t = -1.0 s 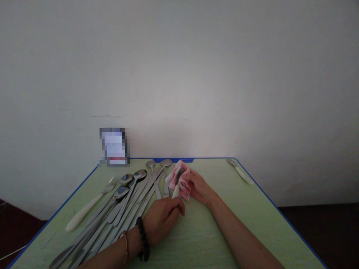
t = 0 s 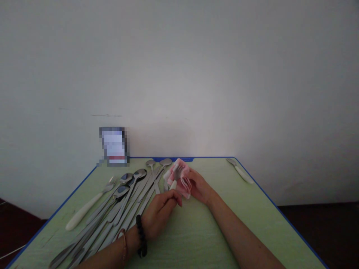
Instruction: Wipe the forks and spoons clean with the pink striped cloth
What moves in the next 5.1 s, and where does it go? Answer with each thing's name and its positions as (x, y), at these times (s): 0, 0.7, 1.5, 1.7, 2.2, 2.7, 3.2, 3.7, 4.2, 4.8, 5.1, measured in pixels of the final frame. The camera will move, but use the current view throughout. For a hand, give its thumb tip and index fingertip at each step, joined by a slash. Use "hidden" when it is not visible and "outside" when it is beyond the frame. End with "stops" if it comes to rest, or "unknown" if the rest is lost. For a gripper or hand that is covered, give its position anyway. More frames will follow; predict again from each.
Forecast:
right hand: (183, 173)/(177, 170) (189, 165)/(180, 168) (181, 169)/(177, 168) (183, 167)/(176, 165) (185, 164)/(177, 162) (184, 166)/(175, 162) (185, 169)/(175, 162) (190, 160)/(177, 161) (182, 167)/(173, 171) (186, 164)/(175, 164) (186, 164)/(176, 166)

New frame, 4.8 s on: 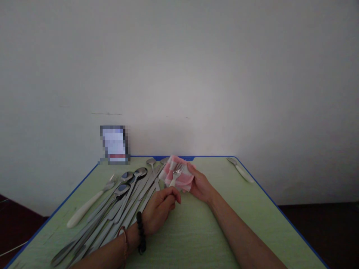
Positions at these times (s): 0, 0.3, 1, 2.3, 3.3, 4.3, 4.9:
small fork with white handle: (173, 182) (173, 182) (173, 182) (174, 183) hidden (178, 177) (178, 177)
right hand: (186, 163)/(175, 163) (186, 163)/(176, 165) (187, 162)/(177, 164) (187, 161)/(177, 162) (191, 158)/(176, 161) (196, 158)/(180, 161) (196, 157)/(182, 159)

